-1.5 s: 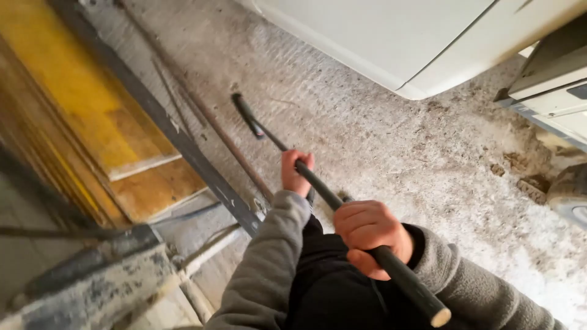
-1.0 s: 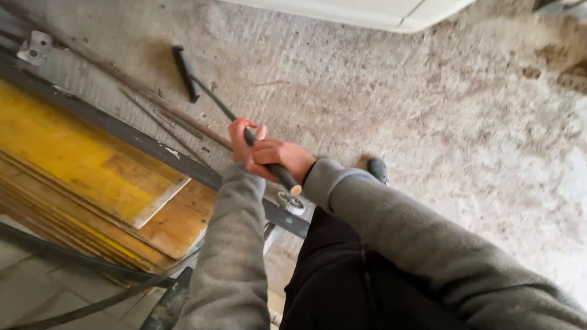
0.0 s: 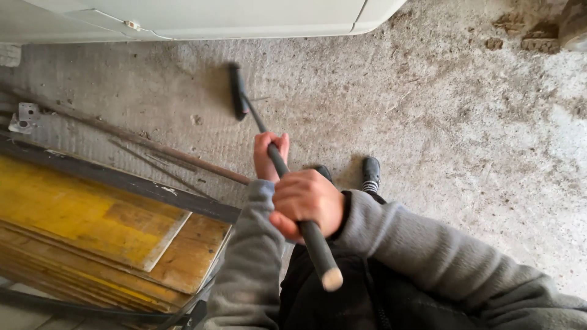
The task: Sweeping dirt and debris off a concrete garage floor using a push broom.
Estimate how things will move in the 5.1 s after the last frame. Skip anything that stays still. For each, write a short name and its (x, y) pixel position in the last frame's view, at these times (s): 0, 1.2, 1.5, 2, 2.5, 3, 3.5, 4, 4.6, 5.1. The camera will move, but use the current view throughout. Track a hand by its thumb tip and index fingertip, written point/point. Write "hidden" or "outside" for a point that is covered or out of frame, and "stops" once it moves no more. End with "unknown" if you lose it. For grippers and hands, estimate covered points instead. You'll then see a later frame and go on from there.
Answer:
grey push broom: (272, 149) (200, 136) (185, 116) (204, 122) (244, 115) (237, 129) (216, 154) (209, 174) (219, 179) (217, 184)
left hand: (288, 135)/(280, 146) (222, 124)/(215, 139) (204, 111)/(193, 112) (225, 110)/(220, 126) (266, 108)/(256, 119) (252, 116)/(245, 126) (235, 132)/(230, 142) (233, 147)/(232, 158) (247, 151)/(241, 161) (238, 161)/(229, 166)
right hand: (268, 217)/(297, 222) (173, 216)/(197, 212) (175, 160)/(181, 159) (144, 213)/(179, 207) (201, 170)/(234, 179) (214, 178)/(244, 188) (174, 240)/(212, 246) (163, 264)/(212, 259) (195, 241)/(233, 241) (208, 235)/(228, 231)

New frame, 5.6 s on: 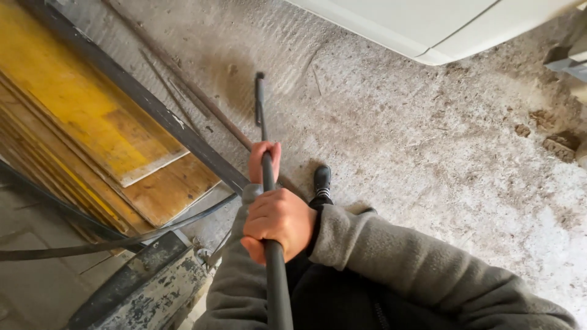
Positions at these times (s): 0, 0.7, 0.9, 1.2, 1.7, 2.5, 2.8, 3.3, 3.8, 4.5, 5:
grey push broom: (267, 160) (320, 212) (316, 211) (350, 227) (338, 198) (327, 154) (343, 140) (329, 109) (319, 84) (369, 88) (378, 109)
left hand: (279, 143)/(275, 152) (315, 186)/(308, 196) (314, 185)/(303, 191) (339, 195)/(332, 197) (333, 175)/(325, 177) (325, 142)/(317, 146) (346, 135)/(336, 141) (332, 112)/(323, 113) (321, 91)/(312, 93) (359, 101)/(352, 104) (366, 118)/(358, 119)
right hand: (240, 238)/(266, 242) (324, 315)/(333, 314) (336, 293)/(351, 299) outside (350, 268)/(370, 281) (339, 202)/(358, 218) (309, 196)/(332, 213) (314, 133)/(334, 154) (303, 112)/(320, 135) (335, 108)/(350, 128) (370, 115)/(380, 145)

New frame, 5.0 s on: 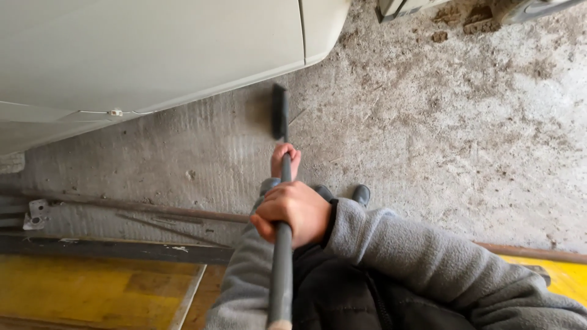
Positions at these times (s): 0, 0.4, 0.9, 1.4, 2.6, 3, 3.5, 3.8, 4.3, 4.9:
grey push broom: (286, 160) (276, 174) (305, 188) (311, 195) (314, 149) (302, 148) (322, 145) (332, 154) (352, 169) (345, 176)
left hand: (298, 152)/(291, 159) (282, 163)/(276, 171) (311, 173)/(306, 183) (320, 181)/(310, 183) (322, 147)/(314, 149) (309, 147)/(300, 152) (328, 145)/(319, 145) (336, 148)/(325, 152) (353, 165)/(342, 165) (341, 169)/(333, 169)
right hand: (253, 216)/(280, 225) (259, 246)/(290, 251) (280, 285)/(303, 281) (314, 234)/(337, 236) (318, 174)/(332, 185) (304, 174)/(319, 193) (317, 174)/(328, 191) (333, 196)/(344, 215) (351, 211)/(358, 228) (354, 216)/(359, 233)

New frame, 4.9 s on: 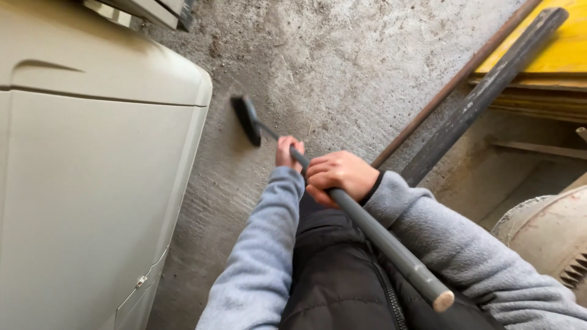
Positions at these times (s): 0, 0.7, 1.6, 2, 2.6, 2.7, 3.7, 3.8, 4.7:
grey push broom: (295, 153) (299, 166) (321, 166) (325, 162) (344, 146) (342, 144) (338, 150) (342, 168) (299, 308)
left hand: (302, 143)/(296, 150) (303, 156)/(298, 163) (325, 153)/(318, 161) (328, 147)/(320, 158) (345, 132)/(336, 141) (344, 132)/(334, 141) (335, 151)/(336, 147) (337, 171)/(340, 164) (305, 293)/(299, 283)
right hand: (305, 189)/(326, 194) (314, 190)/(336, 196) (332, 212)/(354, 212) (344, 225)/(368, 225) (357, 206)/(378, 209) (357, 209)/(378, 211) (335, 170)/(337, 195) (339, 190)/(337, 216) outside

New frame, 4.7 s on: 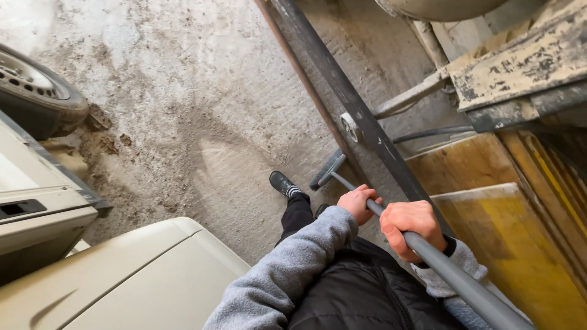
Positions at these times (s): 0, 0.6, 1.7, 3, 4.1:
grey push broom: (371, 204) (342, 191) (332, 158) (281, 109) (274, 126)
left hand: (382, 200)/(373, 204) (347, 183)/(340, 187) (344, 155)/(336, 159) (300, 116)/(294, 120) (293, 139)/(285, 141)
right hand: (381, 220)/(389, 238) (368, 225)/(372, 237) (342, 181)/(348, 194) (269, 103)/(283, 121) (259, 72)/(280, 82)

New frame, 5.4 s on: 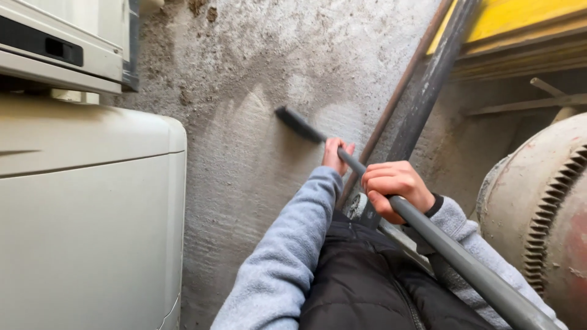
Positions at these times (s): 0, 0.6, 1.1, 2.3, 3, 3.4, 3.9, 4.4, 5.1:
grey push broom: (344, 155) (318, 162) (327, 131) (231, 61) (191, 74) (220, 16) (178, 56) outside outside
left hand: (354, 144)/(343, 148) (325, 153)/(316, 160) (338, 125)/(326, 131) (255, 79)/(247, 80) (213, 89)/(202, 93) (229, 32)/(225, 39) (193, 81)/(184, 80) (237, 3)/(228, 12) (251, 14)/(239, 15)
right hand: (363, 186)/(380, 203) (333, 178)/(353, 187) (342, 172)/(361, 183) (216, 59)/(236, 73) (179, 42)/(197, 57) (209, 6)/(226, 28) (178, 38)/(196, 43) outside outside

